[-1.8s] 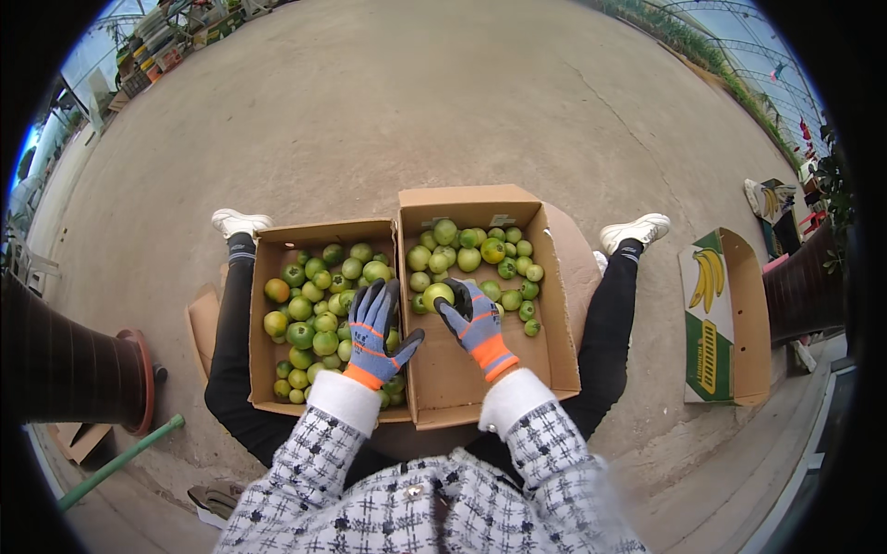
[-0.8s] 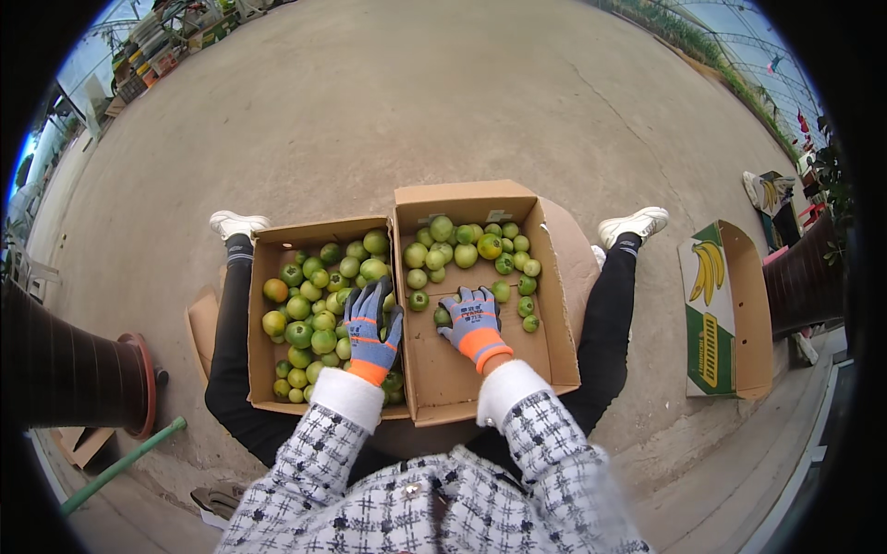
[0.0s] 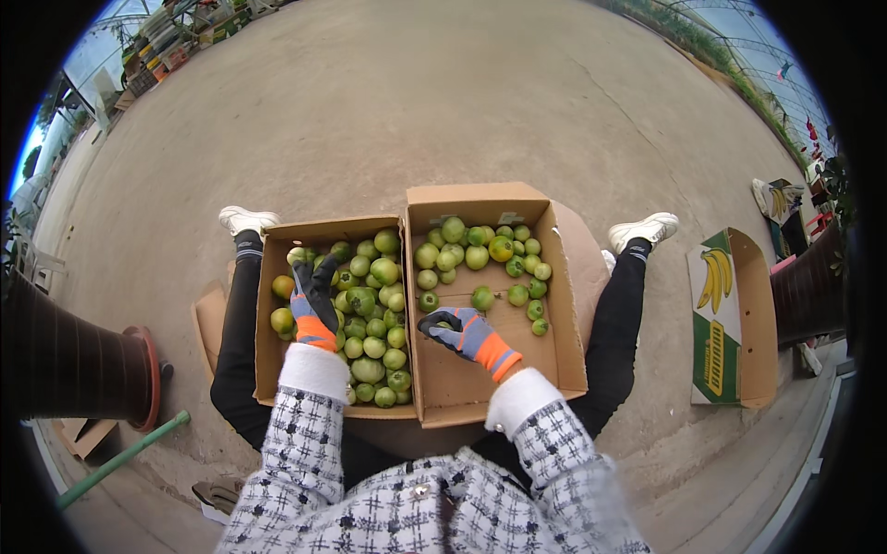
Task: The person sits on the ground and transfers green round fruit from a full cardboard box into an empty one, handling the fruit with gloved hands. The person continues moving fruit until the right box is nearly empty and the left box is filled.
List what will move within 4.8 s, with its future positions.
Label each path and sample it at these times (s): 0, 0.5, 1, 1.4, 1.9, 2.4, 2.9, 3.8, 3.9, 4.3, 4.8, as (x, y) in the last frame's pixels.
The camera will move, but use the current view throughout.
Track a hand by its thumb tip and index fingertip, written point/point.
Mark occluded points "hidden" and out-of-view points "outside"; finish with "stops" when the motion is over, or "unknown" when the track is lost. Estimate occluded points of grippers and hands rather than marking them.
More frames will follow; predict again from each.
green tomato: (441, 327) (449, 321) (318, 260) hidden hidden hidden hidden hidden hidden hidden hidden
green tomato: (517, 295) (517, 295) (517, 295) (517, 295) (475, 312) (425, 331) (303, 263) hidden hidden hidden hidden
green tomato: (482, 298) (482, 298) (482, 298) (494, 287) (478, 297) (478, 297) (470, 299) (285, 281) (274, 272) (282, 259) (282, 259)
light green tomato: hidden hidden hidden hidden (506, 303) (504, 319) hidden hidden hidden (448, 306) (308, 292)
left hand: (292, 267)/(314, 259) (436, 334)/(426, 290) (313, 273)/(334, 264) (356, 293)/(358, 280) (401, 317)/(387, 289) (437, 344)/(426, 302) (304, 280)/(320, 270) (284, 285)/(308, 272) (307, 287)/(320, 271) (422, 334)/(404, 287) (331, 292)/(293, 275)
right hand: (423, 331)/(420, 325) (438, 307)/(428, 292) (443, 302)/(440, 284) (468, 319)/(475, 287) (477, 323)/(474, 303) (433, 327)/(426, 306) (463, 312)/(477, 282) (492, 320)/(494, 303) (493, 320)/(496, 304) (448, 314)/(458, 281) (485, 307)/(496, 276)

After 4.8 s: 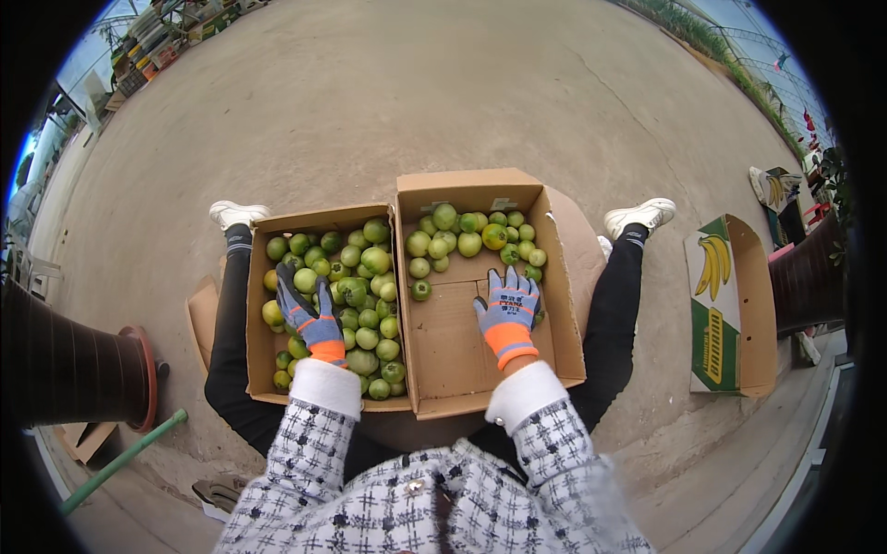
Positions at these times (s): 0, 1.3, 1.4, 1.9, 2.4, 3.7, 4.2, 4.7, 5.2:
dark green tomato: (532, 274) hidden hidden (408, 307) hidden hidden hidden hidden hidden
small pale green tomato: (536, 258) (536, 258) (536, 258) (536, 258) (536, 258) hidden (414, 313) hidden hidden
left hand: (329, 280)/(291, 263) (382, 297)/(354, 267) (383, 296)/(349, 265) (418, 318)/(399, 279) (384, 297)/(350, 263) (372, 292)/(346, 264) (427, 325)/(417, 292) (352, 283)/(352, 274) (412, 311)/(401, 270)
right hand: (485, 296)/(496, 265) (484, 294)/(490, 269) (488, 297)/(495, 272) (427, 306)/(425, 290) (478, 311)/(482, 289) (461, 297)/(470, 270) (412, 310)/(415, 266) (424, 311)/(421, 281) (421, 294)/(431, 271)

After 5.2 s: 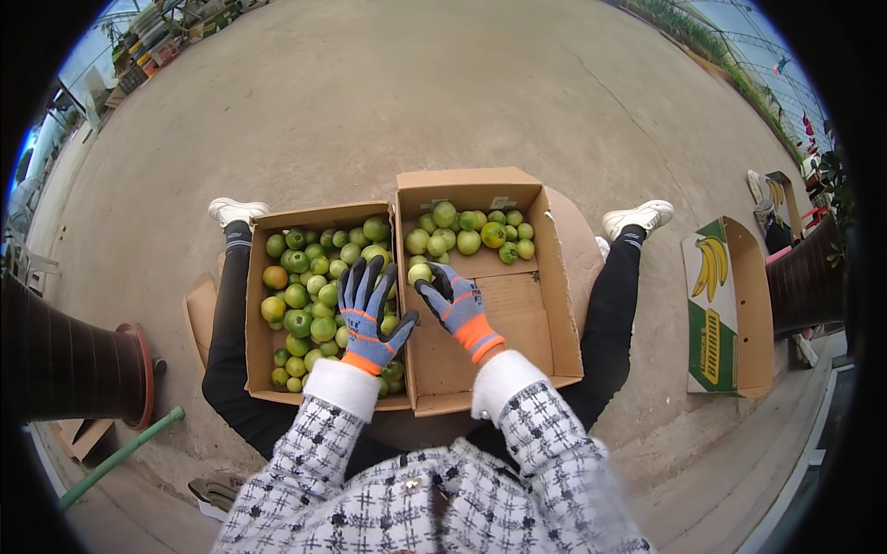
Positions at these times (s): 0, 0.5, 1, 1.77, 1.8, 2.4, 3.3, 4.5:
yellow and green tomato: (493, 235) (482, 262) (470, 288) (406, 302) (394, 294) (386, 297) (372, 300) (372, 300)
dark green tomato: (470, 222) (470, 222) (470, 222) (470, 222) (470, 222) (435, 302) hidden hidden
green tomato: hidden hidden hidden hidden hidden (498, 295) hidden (446, 321)
small green tomato: (507, 252) (504, 257) (499, 264) (486, 273) stops
left hand: (408, 310)/(397, 269) (344, 285)/(344, 270) (375, 296)/(364, 269) (410, 321)/(394, 287) (398, 315)/(380, 282) (420, 323)/(403, 275) (320, 287)/(277, 276) (424, 330)/(413, 288)
right hand: (416, 293)/(426, 270) (468, 257)/(485, 211) (455, 293)/(471, 275) (459, 295)/(475, 271) (457, 304)/(471, 279) (435, 294)/(438, 258) (473, 299)/(486, 270) (433, 331)/(443, 314)

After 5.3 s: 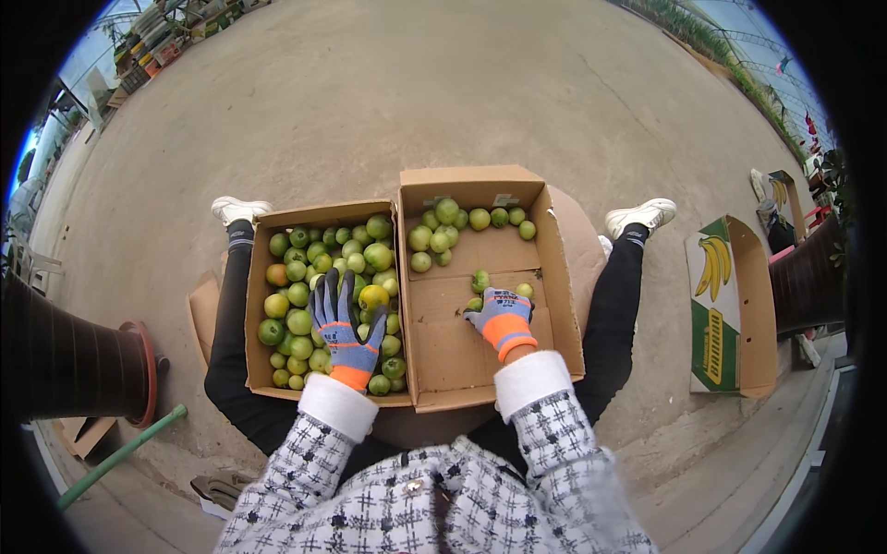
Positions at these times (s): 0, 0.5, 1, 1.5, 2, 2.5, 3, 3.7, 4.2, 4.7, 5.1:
small pale yellow tomato: (524, 291) (524, 291) (524, 291) (478, 296) (417, 303) (367, 305) hidden hidden hidden hidden hidden
green tomato: (474, 305) (382, 306) hidden hidden hidden hidden hidden hidden hidden hidden hidden
small green tomato: (480, 281) (470, 285) (433, 288) (343, 300) hidden hidden hidden hidden hidden hidden hidden
green tomato: hidden hidden hidden hidden hidden hidden hidden (501, 279) (501, 279) (491, 280) (405, 330)
green tomato: hidden hidden hidden hidden hidden hidden (469, 269) (427, 296) (393, 318) hidden hidden
left hand: (382, 313)/(352, 275) (397, 315)/(378, 281) (406, 331)/(379, 284) (368, 310)/(331, 285) (424, 337)/(402, 292) (381, 311)/(355, 289) (420, 334)/(393, 287) (372, 309)/(332, 277) (409, 328)/(383, 295) (384, 310)/(333, 277) (415, 330)/(406, 303)
right hand: (463, 308)/(486, 302) (464, 284)/(469, 259) (435, 292)/(437, 282) (501, 284)/(515, 265) (416, 307)/(423, 305) (443, 261)/(433, 225) (422, 295)/(431, 266) (507, 280)/(519, 264) (395, 320)/(398, 270) (484, 286)/(496, 262) (403, 330)/(401, 301)

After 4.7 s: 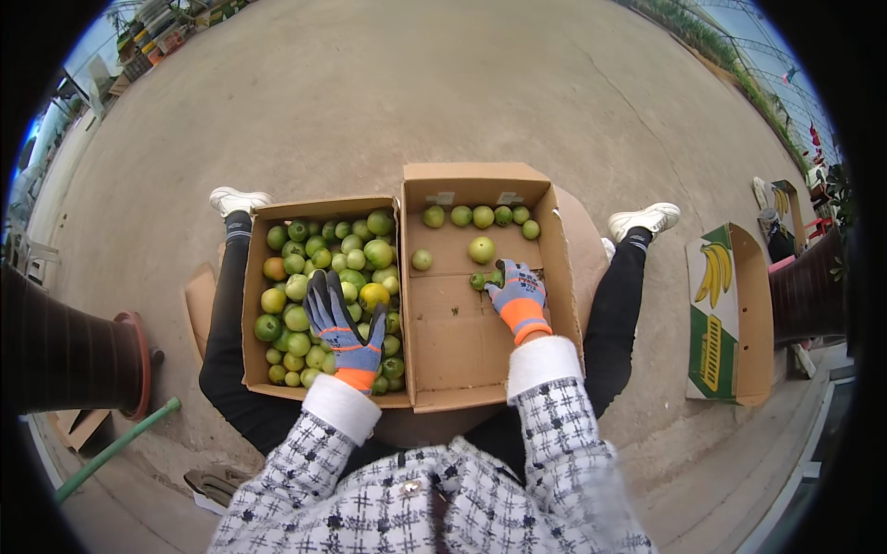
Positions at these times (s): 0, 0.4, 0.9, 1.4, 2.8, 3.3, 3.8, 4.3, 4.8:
green tomato: (495, 280) (407, 330) hidden hidden hidden hidden hidden hidden hidden
large light green tomato: (481, 249) (481, 249) (481, 249) (481, 249) (293, 314) hidden hidden hidden hidden
pale green tomato: (421, 259) (421, 259) (421, 259) (421, 259) (430, 264) (390, 299) hidden hidden hidden
small green tomato: (529, 229) (529, 229) (529, 229) (529, 229) (529, 229) (529, 229) (502, 272) (476, 310) (465, 341)
yellow-green tomato: (482, 216) (482, 216) (482, 216) (482, 216) (482, 216) (482, 216) (482, 216) (482, 216) (457, 259)
dark green tomato: (503, 216) (503, 216) (503, 216) (503, 216) (503, 216) (503, 216) (503, 216) (470, 252) (437, 289)
light green tomato: (521, 215) (521, 215) (521, 215) (521, 215) (521, 215) (521, 215) (496, 231) (472, 246) (449, 308)
left hand: (385, 308)/(334, 273) (417, 330)/(409, 301) (381, 313)/(370, 284) (379, 309)/(357, 281) (312, 310)/(269, 298) (401, 310)/(380, 278) (446, 355)/(446, 337) (444, 354)/(441, 350) (443, 354)/(440, 349)
right hand: (487, 285)/(500, 261) (405, 329)/(403, 299) (465, 290)/(476, 268) (435, 268)/(450, 239) (426, 277)/(435, 250) (412, 286)/(415, 268) (493, 228)/(527, 209) (478, 229)/(497, 211) (436, 219)/(455, 206)

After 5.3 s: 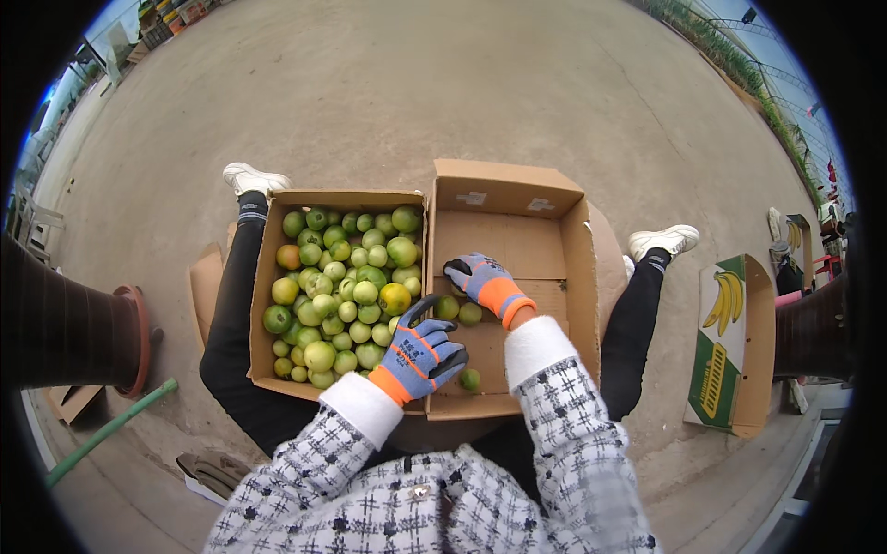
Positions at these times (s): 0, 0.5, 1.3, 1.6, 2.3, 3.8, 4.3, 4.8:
green tomato: (450, 249) (458, 284) (458, 284) (458, 284) (458, 284) (458, 284) (457, 277) (382, 295)
green tomato: (476, 260) (482, 300) (487, 305) (477, 304) hidden hidden hidden hidden
dark green tomato: (479, 296) (502, 300) hidden hidden hidden hidden hidden hidden
left hand: (458, 361)/(459, 353) (456, 351)/(464, 329) (391, 277)/(347, 238) (471, 345)/(462, 292) (402, 289)/(353, 244) (455, 338)/(449, 297) (403, 305)/(364, 257) (399, 309)/(378, 278)
right hand: (452, 261)/(456, 247) (496, 304)/(503, 282) (482, 320)/(491, 289) (470, 305)/(465, 304) (458, 314)/(476, 295) (462, 302)/(451, 305) (456, 294)/(463, 265) (445, 341)/(468, 347)

